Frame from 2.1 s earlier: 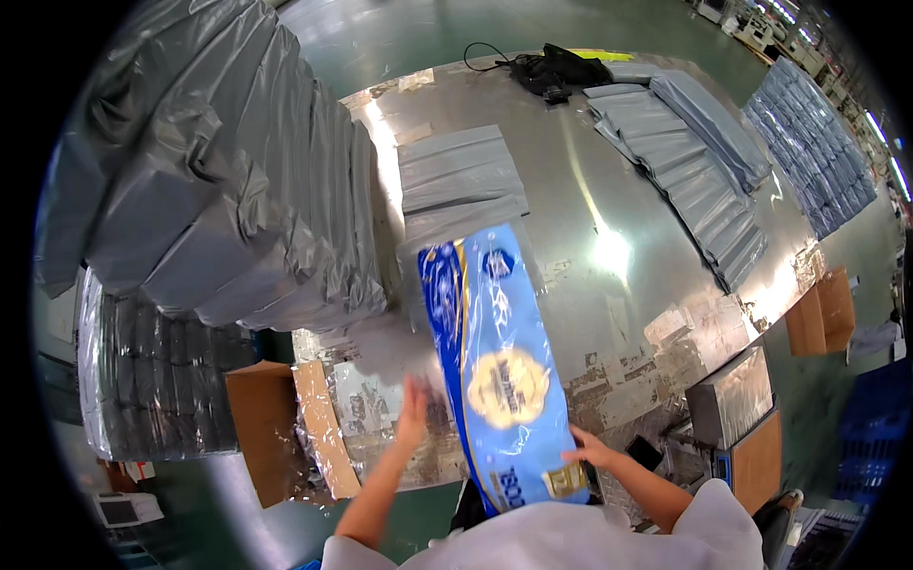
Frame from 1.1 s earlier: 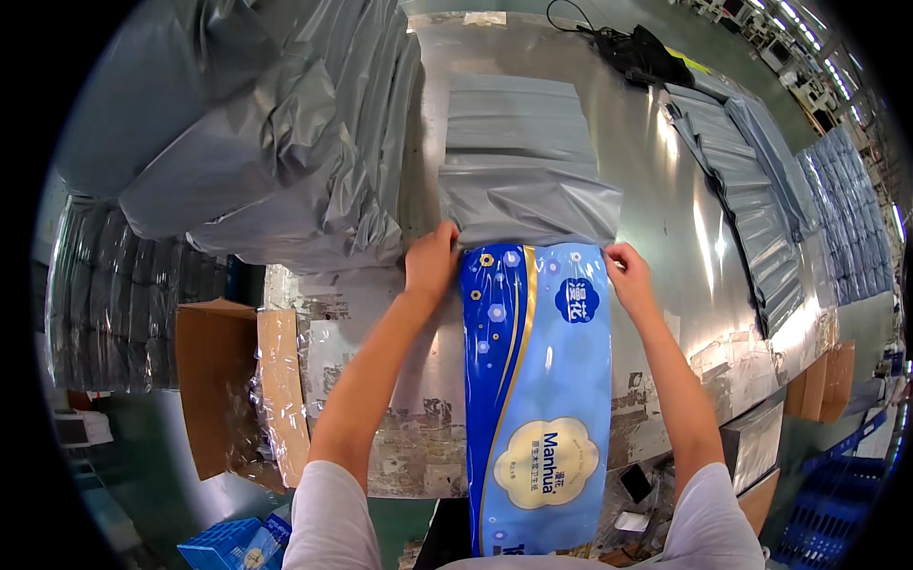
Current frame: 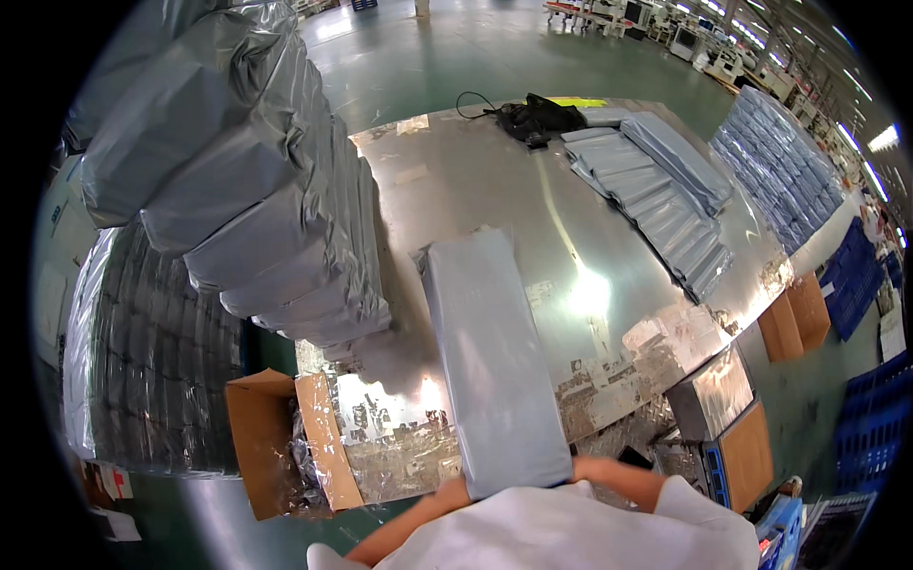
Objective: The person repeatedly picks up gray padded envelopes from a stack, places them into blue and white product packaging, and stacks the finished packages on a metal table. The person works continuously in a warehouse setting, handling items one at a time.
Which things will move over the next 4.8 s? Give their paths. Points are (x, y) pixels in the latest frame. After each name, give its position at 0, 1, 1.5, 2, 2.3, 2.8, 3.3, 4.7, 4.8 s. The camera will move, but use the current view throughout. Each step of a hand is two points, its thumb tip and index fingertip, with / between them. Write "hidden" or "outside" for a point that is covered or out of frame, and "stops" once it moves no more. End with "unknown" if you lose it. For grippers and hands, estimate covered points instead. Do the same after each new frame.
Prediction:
gray plastic mailer bag: (492, 363) (466, 248) (463, 234) (468, 224) (477, 230) outside hidden hidden hidden
tall stack of gray wrapped packages: (250, 199) (250, 199) (250, 199) (250, 199) (250, 199) (250, 199) (250, 199) (235, 136) (235, 126)
left hand: (479, 487)/(475, 479) (389, 382)/(400, 362) (419, 357)/(424, 353) (431, 288)/(441, 288) (451, 292)/(431, 276) unknown
right hand: (562, 477)/(558, 473) (537, 335)/(512, 328) (541, 316)/(540, 325) (521, 272)/(514, 274) (541, 294)/(526, 297) (732, 115)/(641, 40) unknown

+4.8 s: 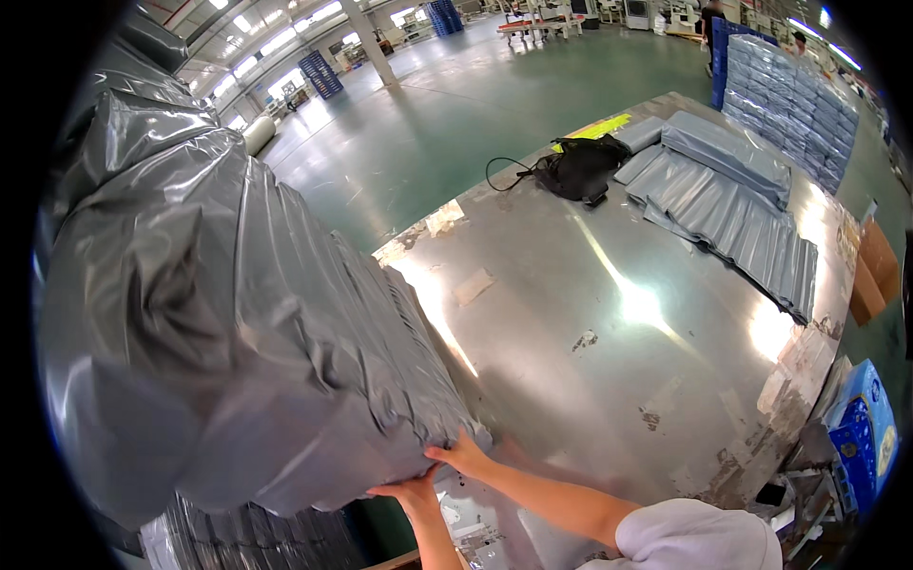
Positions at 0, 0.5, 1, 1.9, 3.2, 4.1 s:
tall stack of gray wrapped packages: (235, 328) (261, 261) (298, 289) stops
pile of flat gray mailer bags: (728, 225) (728, 225) (728, 225) (788, 224) (770, 254) (682, 368)
left hand: (364, 494)/(375, 455) (327, 410)/(349, 386) (370, 431)/(347, 428) (627, 487)/(620, 467) (680, 452)/(670, 440) (625, 535)/(616, 541)
right hand: (427, 452)/(436, 416) (385, 371)/(399, 353) (683, 369)/(687, 345) (770, 289)/(767, 281) (709, 350)/(709, 332) (662, 324)/(681, 298)

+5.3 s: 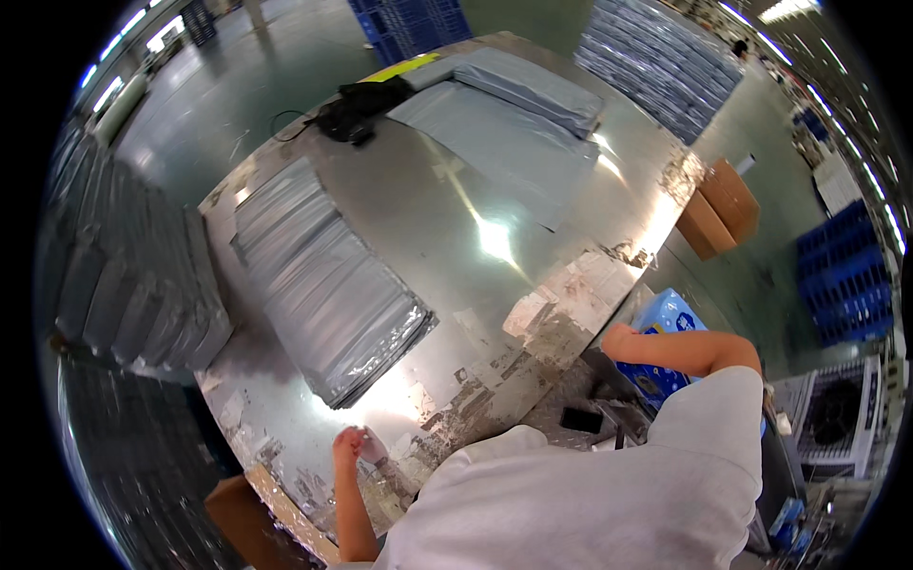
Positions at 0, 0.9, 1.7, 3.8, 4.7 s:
blue tissue pack: (671, 349) (488, 294) (417, 415) hidden hidden
left hand: (351, 431)/(354, 428) (453, 345)/(470, 340) (381, 463)/(377, 451) (384, 466)/(388, 472) (377, 467)/(382, 450)
right hand: (616, 353)/(615, 350) (544, 294)/(520, 302) (490, 440)/(475, 407) (477, 417)/(481, 419) (456, 403)/(444, 405)

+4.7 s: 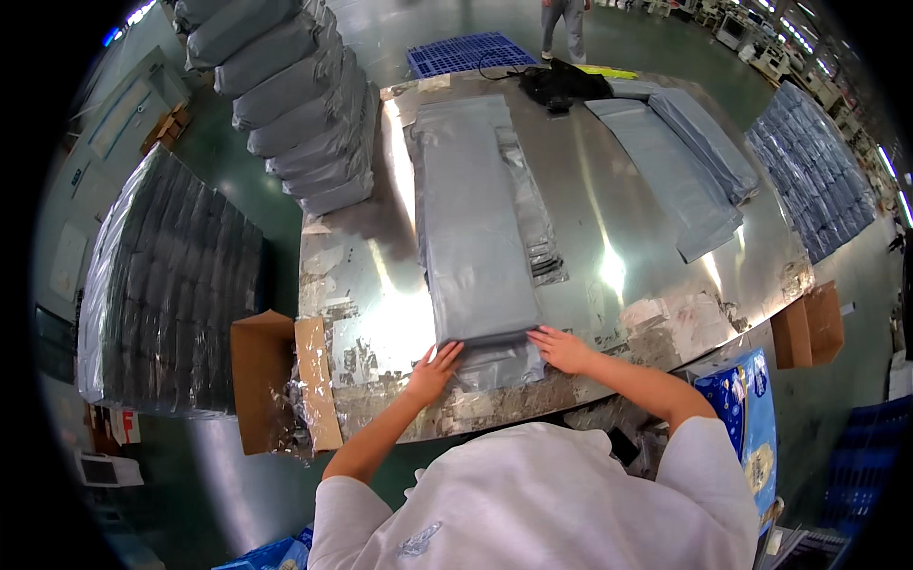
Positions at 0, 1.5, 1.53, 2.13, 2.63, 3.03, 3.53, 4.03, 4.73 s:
gray plastic mailer bag: (475, 235) (326, 305) stops
blue tissue pack: (745, 435) (745, 435) (745, 435) (711, 384) (626, 294) (649, 273) (529, 294) (495, 337) (495, 337)
left hand: (440, 377)/(455, 365) (336, 363)/(331, 349) (347, 362)/(343, 348) (480, 347)/(488, 336) (559, 332)/(552, 319) (625, 267)/(600, 257) (483, 345)/(465, 329) (419, 308)/(418, 299) (419, 241)/(416, 235)
right hand: (550, 356)/(538, 353) (508, 360)/(500, 325) (536, 358)/(530, 324) (636, 327)/(635, 325) (662, 284)/(643, 285) (671, 262)/(649, 261) (572, 299)/(555, 295) (552, 287)/(553, 295) (516, 221)/(519, 217)

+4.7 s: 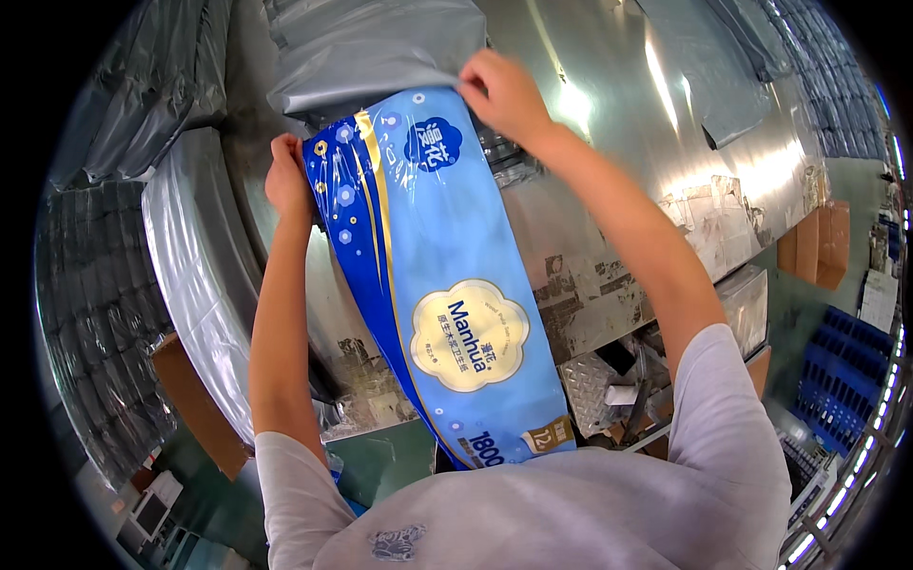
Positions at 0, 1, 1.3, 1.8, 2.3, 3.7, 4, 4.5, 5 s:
blue tissue pack: (442, 285) (442, 285) (442, 285) (470, 364) (477, 358) hidden hidden hidden hidden
gray plastic mailer bag: (378, 50) (334, 67) (330, 67) (375, 117) (375, 117) (375, 117) (375, 117) (391, 116) (380, 117)
left hand: (302, 153)/(296, 145) (329, 181)/(321, 174) (346, 177)/(347, 178) (428, 391)/(420, 384) (447, 415)/(446, 391) (387, 363)/(395, 385) (305, 437)/(316, 431) (349, 345)/(369, 313) (164, 459)/(156, 447)
right hand: (465, 86)/(469, 79) (496, 119)/(498, 108) (497, 122)/(505, 113) (585, 302)/(572, 294) (573, 364)/(556, 366) (546, 345)/(550, 354) (539, 363)/(525, 352) (533, 295)/(501, 294) (537, 298)/(519, 288)

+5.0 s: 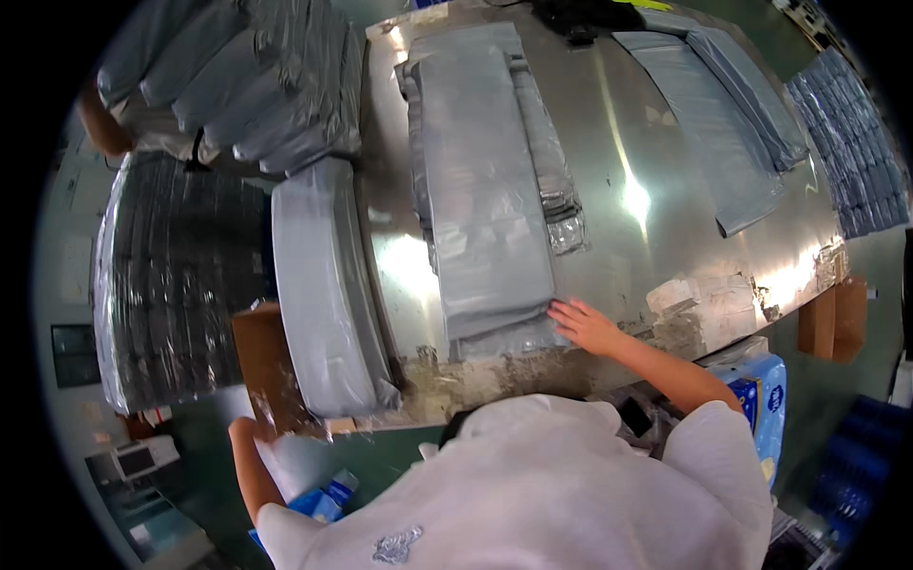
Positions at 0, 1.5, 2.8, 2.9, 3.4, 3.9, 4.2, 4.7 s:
gray plastic mailer bag: (482, 192) (489, 192) (333, 279) (313, 285) (313, 283) (304, 290) (311, 289) (311, 289)
blue tissue pack: (756, 410) (756, 410) (756, 410) (756, 410) (756, 410) (744, 423) (720, 393) (647, 263)
left hand: (228, 382)/(224, 371) (438, 338)/(461, 320) (311, 432)/(313, 399) (293, 420)/(304, 399) (284, 391)/(297, 378) (276, 396)/(261, 385) (357, 366)/(350, 350) (582, 310)/(579, 294)
right hand: (569, 334)/(557, 325) (581, 318)/(566, 310) (404, 413)/(408, 356) (369, 407)/(378, 357) (351, 375)/(370, 345) (717, 370)/(735, 358) (693, 377)/(693, 374) (716, 180)/(713, 170)

